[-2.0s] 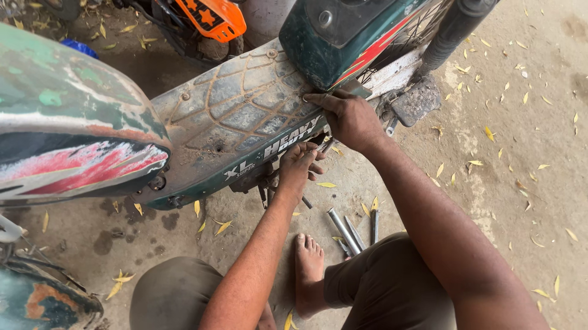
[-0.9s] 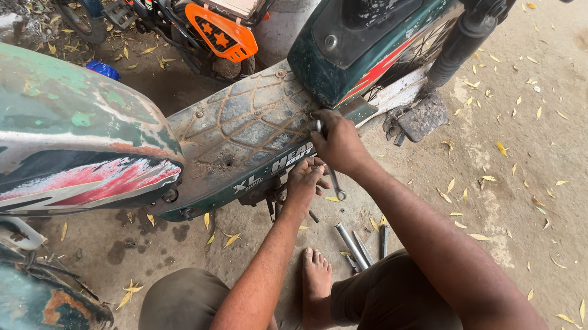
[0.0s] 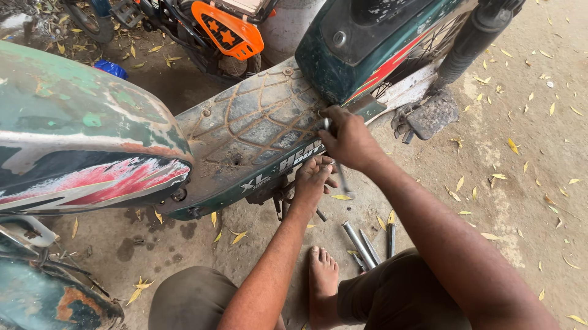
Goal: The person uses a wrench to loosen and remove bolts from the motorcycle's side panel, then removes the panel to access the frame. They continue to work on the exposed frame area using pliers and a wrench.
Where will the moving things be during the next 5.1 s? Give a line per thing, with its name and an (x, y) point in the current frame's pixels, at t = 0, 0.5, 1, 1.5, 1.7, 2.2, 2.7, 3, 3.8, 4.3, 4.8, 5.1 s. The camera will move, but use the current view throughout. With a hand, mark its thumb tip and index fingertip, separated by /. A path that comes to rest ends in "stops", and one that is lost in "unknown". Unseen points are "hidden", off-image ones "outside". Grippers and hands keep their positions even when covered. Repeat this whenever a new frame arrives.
silver ring wrench: (337, 158) (361, 125) (364, 126) (331, 161) (363, 127) (332, 162) (352, 143) (321, 159) (320, 156) (338, 153) (355, 133) (323, 160)
right hand: (324, 132)/(323, 116) (337, 126)/(326, 109) (334, 122)/(321, 111) (322, 129)/(320, 111) (336, 124)/(323, 113) (321, 130)/(322, 115) (332, 127)/(321, 111) (315, 136)/(313, 111) (317, 136)/(313, 120) (327, 137)/(318, 110) (338, 129)/(319, 110) (321, 138)/(317, 117)

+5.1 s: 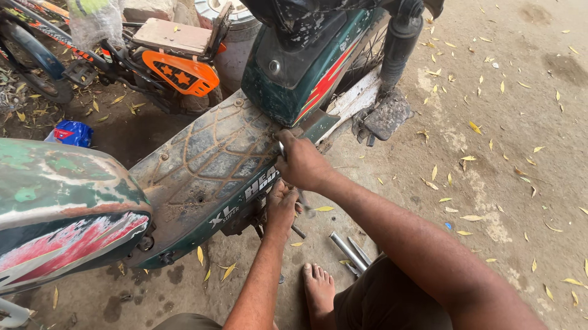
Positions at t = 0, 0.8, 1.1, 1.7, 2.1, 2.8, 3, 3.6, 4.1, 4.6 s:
silver ring wrench: (294, 179) (285, 184) (314, 143) (307, 152) (307, 160) (318, 147) (290, 182) (316, 145) (296, 170) (302, 168)
right hand: (287, 158)/(280, 139) (274, 158)/(271, 132) (292, 142)/(271, 132) (285, 149)/(271, 139) (294, 153)/(278, 133) (294, 147)/(278, 133) (279, 157)/(278, 137) (295, 144)/(277, 128) (279, 154)/(273, 135) (289, 156)/(281, 130)

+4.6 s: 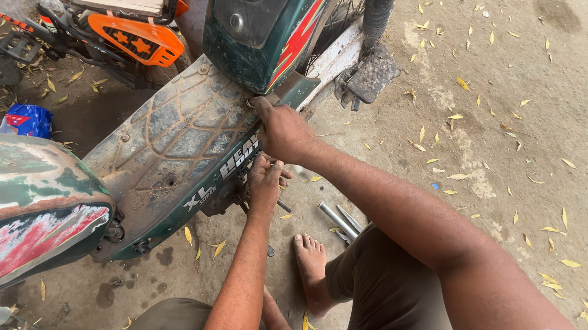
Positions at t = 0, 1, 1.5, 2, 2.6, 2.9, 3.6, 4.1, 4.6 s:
silver ring wrench: (283, 140) (270, 153) (286, 127) (291, 118) (285, 123) (291, 115) (286, 108) (286, 101) (305, 87)
left hand: (280, 162)/(280, 159) (279, 162)/(280, 158) (278, 163)/(280, 156) (277, 163)/(278, 153) (278, 164)/(279, 157) (278, 163)/(278, 153) (275, 164)/(277, 154) (239, 117)/(228, 111) (228, 111)/(220, 103)
right hand: (268, 129)/(257, 100) (253, 126)/(247, 103) (262, 121)/(250, 103) (270, 118)/(247, 103) (259, 116)/(248, 104) (264, 115)/(245, 99) (268, 116)/(238, 105) (254, 105)/(246, 84) (279, 80)/(277, 63)

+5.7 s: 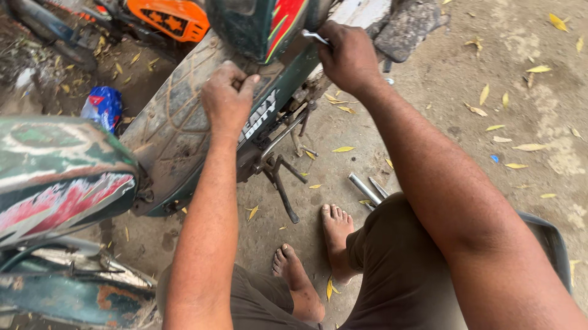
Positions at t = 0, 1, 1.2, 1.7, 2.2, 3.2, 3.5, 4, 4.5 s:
silver ring wrench: (347, 57) (361, 61) (362, 62) (365, 62) (365, 63) (342, 27) (335, 25) (367, 34) (443, 27)
green XL Heavy Duty side panel: (250, 128) (250, 128) (250, 128) (250, 128) (250, 128) (244, 135) (244, 138) (272, 155) (324, 151)
left hand: (258, 75)/(247, 76) (266, 65)/(252, 72) (265, 68)/(254, 69) (264, 68)/(253, 70) (263, 67)/(252, 69) (203, 205)/(202, 206) (170, 208)/(156, 204) (205, 215)/(201, 216) (253, 205)/(249, 212)
right hand: (317, 37)/(316, 34) (328, 37)/(330, 38) (329, 39)/(331, 39) (333, 39)/(333, 38) (330, 44)/(331, 39) (326, 21)/(332, 18) (324, 24)/(331, 30) (352, 36)/(365, 38) (416, 25)/(434, 36)

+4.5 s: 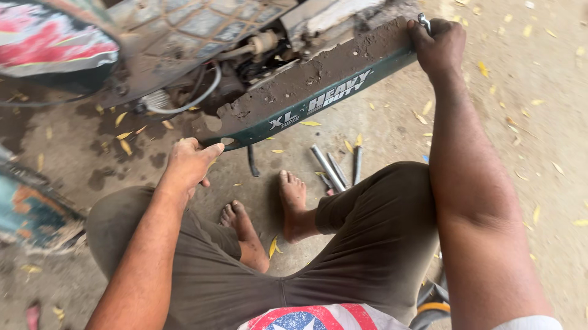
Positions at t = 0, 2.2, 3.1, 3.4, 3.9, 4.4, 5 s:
silver ring wrench: (425, 24) hidden (336, 142) (361, 138) (322, 94) (345, 87) (353, 81)
green XL Heavy Duty side panel: (312, 97) (368, 129) stops
left hand: (221, 145)/(213, 154) (271, 153)/(283, 142) (284, 139)/(278, 118) (270, 121)/(266, 121) (161, 110)/(163, 128) (148, 114)/(175, 119) (182, 125)/(180, 118)

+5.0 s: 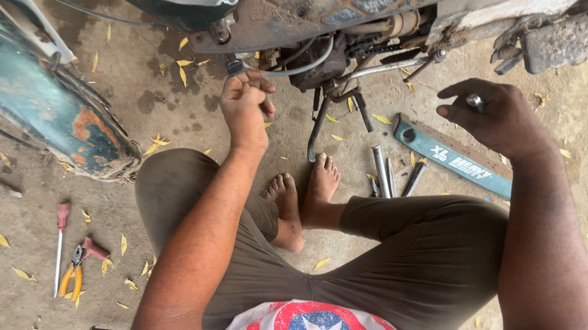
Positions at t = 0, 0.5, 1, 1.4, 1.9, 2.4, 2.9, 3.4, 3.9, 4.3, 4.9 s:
silver ring wrench: (475, 102) (472, 104) (469, 105) (471, 104) (465, 104) (467, 109) (468, 112) (466, 110) (458, 86) (441, 97) (431, 99)
left hand: (258, 84)/(258, 75) (240, 55)/(237, 57) (230, 59)/(218, 60) (226, 59)/(213, 56) (229, 53)/(208, 51) (252, 59)/(250, 69) (321, 85)/(316, 90) (326, 84)/(311, 88) (340, 103)/(335, 96) (328, 77)/(320, 52) (306, 58)/(308, 32)
right hand: (441, 110)/(444, 97) (439, 113)/(442, 97) (432, 116)/(438, 94) (433, 116)/(443, 94) (436, 115)/(444, 94) (442, 119)/(445, 105) (442, 121)/(442, 110) (441, 120)/(441, 107) (440, 87)/(435, 90) (435, 104)/(445, 103) (429, 106)/(438, 105)

